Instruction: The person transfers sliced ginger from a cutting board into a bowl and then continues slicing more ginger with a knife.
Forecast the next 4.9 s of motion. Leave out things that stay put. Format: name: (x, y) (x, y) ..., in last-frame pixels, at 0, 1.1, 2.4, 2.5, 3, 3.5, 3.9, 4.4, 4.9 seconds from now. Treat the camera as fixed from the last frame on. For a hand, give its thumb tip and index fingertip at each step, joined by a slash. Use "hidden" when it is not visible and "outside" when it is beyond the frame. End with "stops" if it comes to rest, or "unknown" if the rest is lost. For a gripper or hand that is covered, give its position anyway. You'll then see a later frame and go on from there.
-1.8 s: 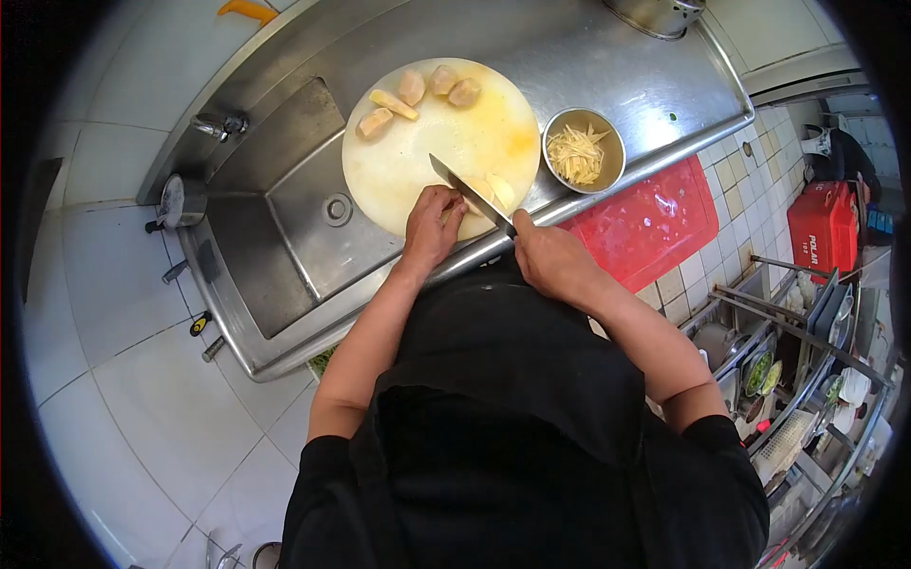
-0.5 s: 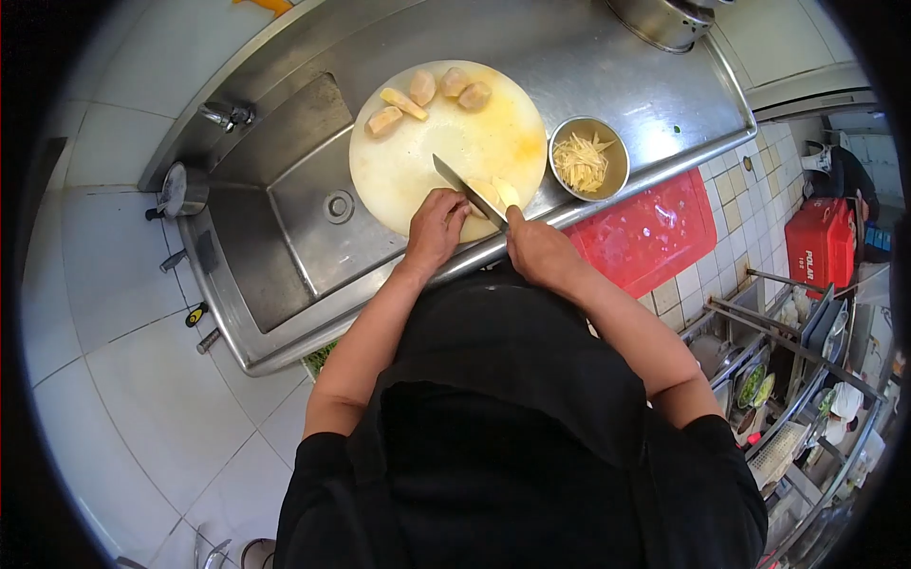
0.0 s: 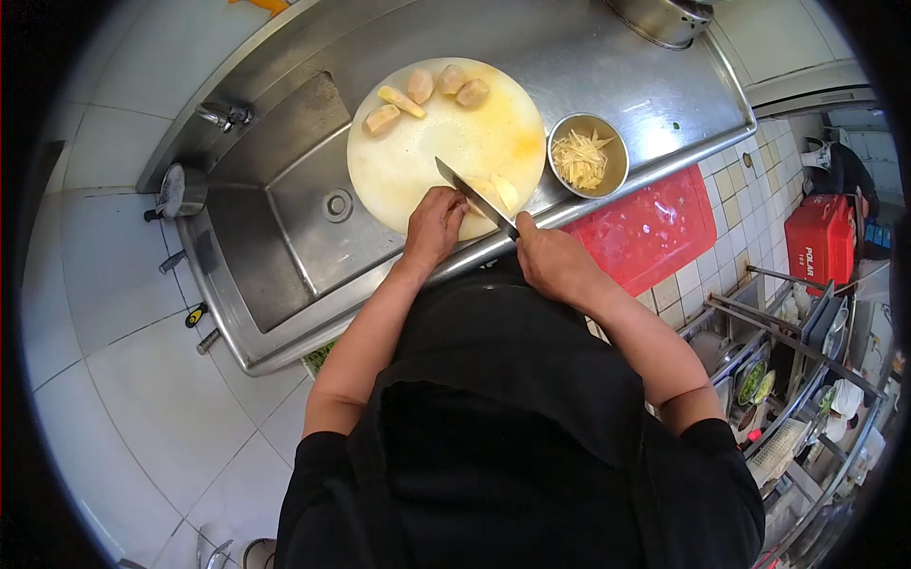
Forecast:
steel cleaver with wooden handle: (484, 203) (474, 200) (477, 196) (478, 195) (482, 196) (482, 196) (482, 192) (494, 186) (488, 202)
right hand: (531, 246)/(532, 234) (516, 235)/(514, 224) (512, 232)/(520, 223) (512, 231)/(523, 223) (514, 233)/(524, 225) (514, 233)/(525, 225) (513, 228)/(525, 220) (525, 224)/(536, 218) (521, 237)/(531, 228)

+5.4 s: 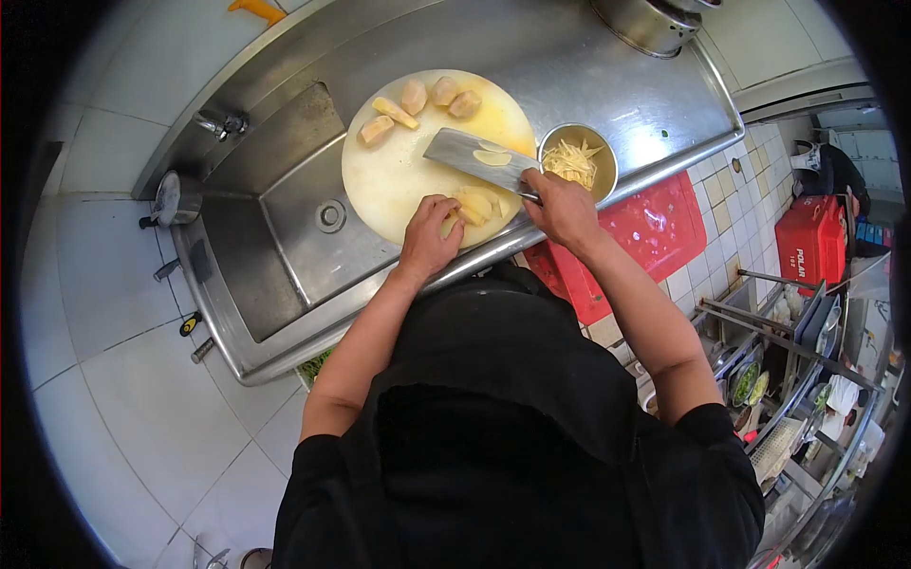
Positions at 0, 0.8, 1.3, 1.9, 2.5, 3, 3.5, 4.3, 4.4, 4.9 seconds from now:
steel cleaver with wooden handle: (488, 162) (468, 158) (480, 161) stops
left hand: (462, 222)/(457, 204) (481, 231)/(466, 189) (479, 230)/(470, 193) (477, 224)/(469, 193) (469, 224)/(457, 200) (468, 226)/(456, 193) (465, 227)/(461, 198) stops
right hand: (529, 203)/(531, 183) (485, 166)/(490, 155) (493, 153)/(489, 146) (504, 212)/(508, 209) (487, 209)/(492, 192) (475, 217)/(477, 209) (487, 206)/(495, 197) (483, 212)/(484, 210) (483, 210)/(485, 204) (498, 226)/(501, 217)

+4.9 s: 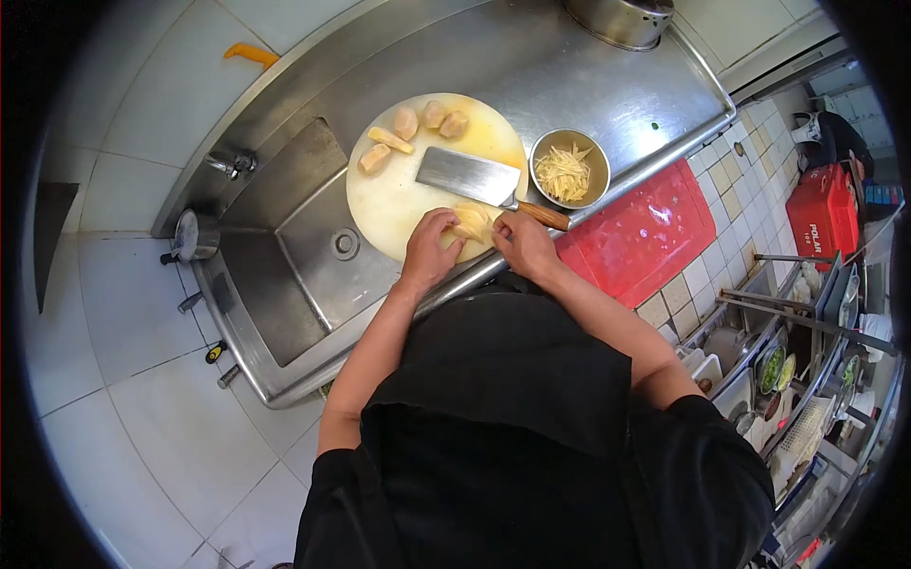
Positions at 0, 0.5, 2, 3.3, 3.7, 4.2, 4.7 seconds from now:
right hand: (497, 237)/(500, 228) (486, 209)/(488, 208) (501, 227)/(510, 219) (480, 229)/(488, 224) (485, 222)/(491, 225) (486, 243)/(492, 240) (480, 233)/(489, 233)

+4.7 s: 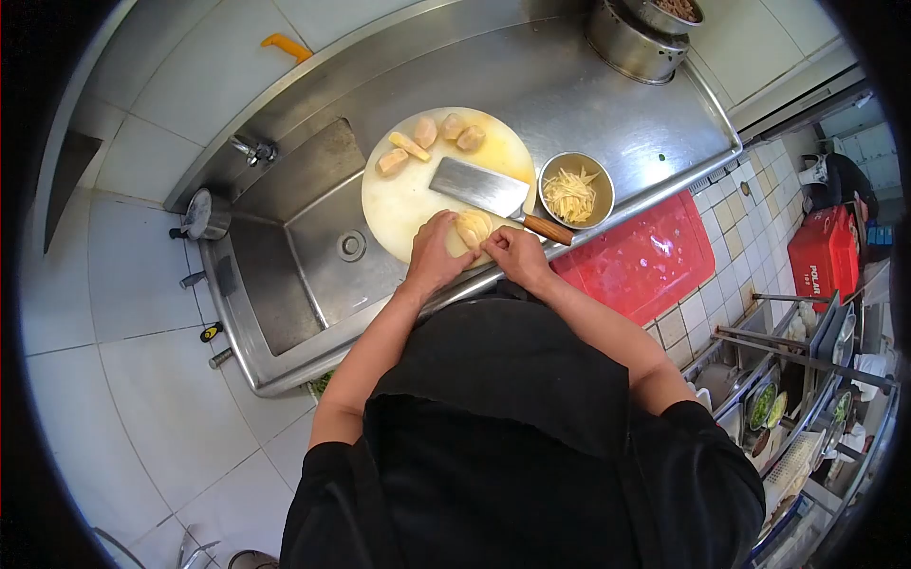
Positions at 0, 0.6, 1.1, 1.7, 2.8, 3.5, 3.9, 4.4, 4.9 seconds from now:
steel cleaver with wooden handle: (488, 191) (492, 194) (527, 214) (511, 237) (505, 244) (504, 248) (494, 259) stops
left hand: (476, 252)/(456, 215) (489, 247)/(460, 206) (499, 239)/(475, 208) (460, 235)/(458, 229) (463, 235)/(463, 221) (462, 238)/(464, 228) stops
right hand: (486, 244)/(494, 245) (530, 235)/(535, 212) (558, 263)/(556, 251) (546, 275)/(550, 264) (529, 281)/(537, 277) (528, 290)/(535, 281) (521, 296)/(529, 293) (514, 293)/(523, 289) (514, 292)/(523, 288)

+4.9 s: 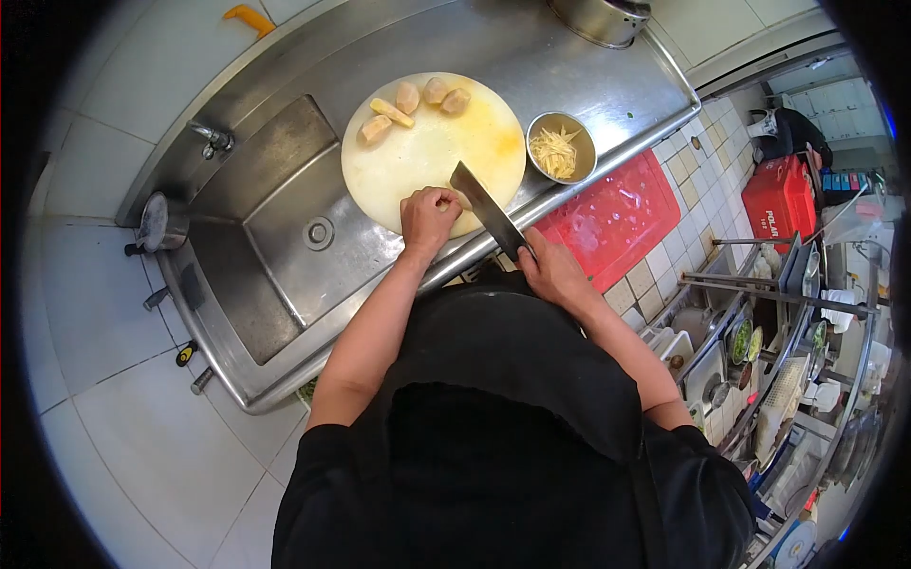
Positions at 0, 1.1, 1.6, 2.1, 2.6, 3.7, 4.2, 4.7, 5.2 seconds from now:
steel cleaver with wooden handle: (492, 216) (489, 212) (492, 203) (498, 204) (496, 203) (496, 213) (483, 202) stops
right hand: (523, 250)/(530, 245) (519, 249)/(525, 244) (523, 240)/(532, 237) (525, 237)/(532, 239) (522, 238)/(524, 237) (525, 245)/(518, 236) (509, 230)/(513, 229) (505, 223)/(513, 223) (506, 224)/(513, 223)

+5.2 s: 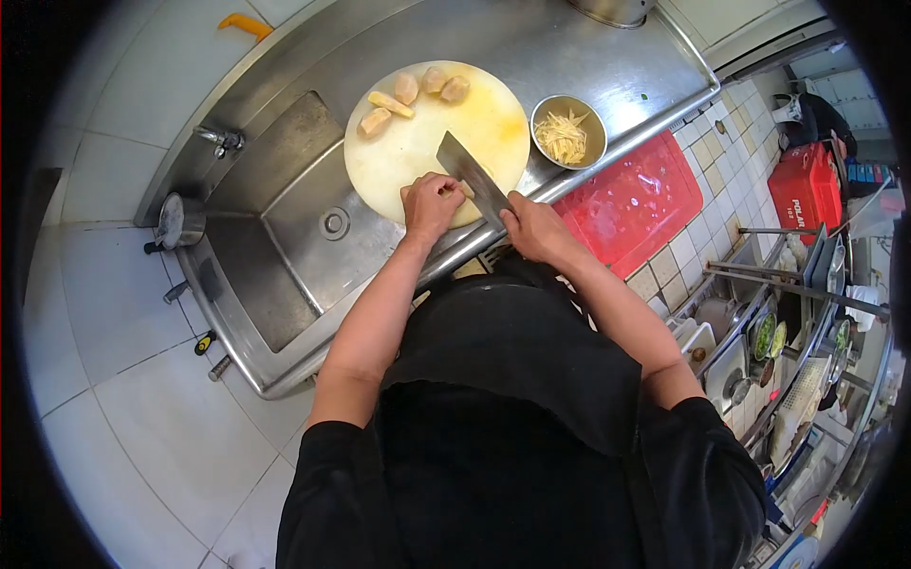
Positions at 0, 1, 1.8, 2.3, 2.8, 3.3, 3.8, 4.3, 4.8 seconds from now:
steel cleaver with wooden handle: (478, 186) (493, 187) (477, 176) (470, 174) (529, 177) (542, 195) (539, 191) (533, 183) (526, 190)
left hand: (463, 192)/(459, 190) (462, 192)/(458, 190) (462, 193)/(457, 190) (463, 195)/(460, 186) (475, 201)/(460, 177) (473, 198)/(456, 165) (473, 199)/(458, 177) (491, 196)/(473, 165) (490, 193)/(477, 174)
right hand: (507, 212)/(516, 211) (519, 217)/(525, 216) (500, 203)/(508, 202) (496, 199)/(508, 197) (554, 212)/(558, 215) (565, 228)/(567, 231) (562, 226)/(567, 226) stops

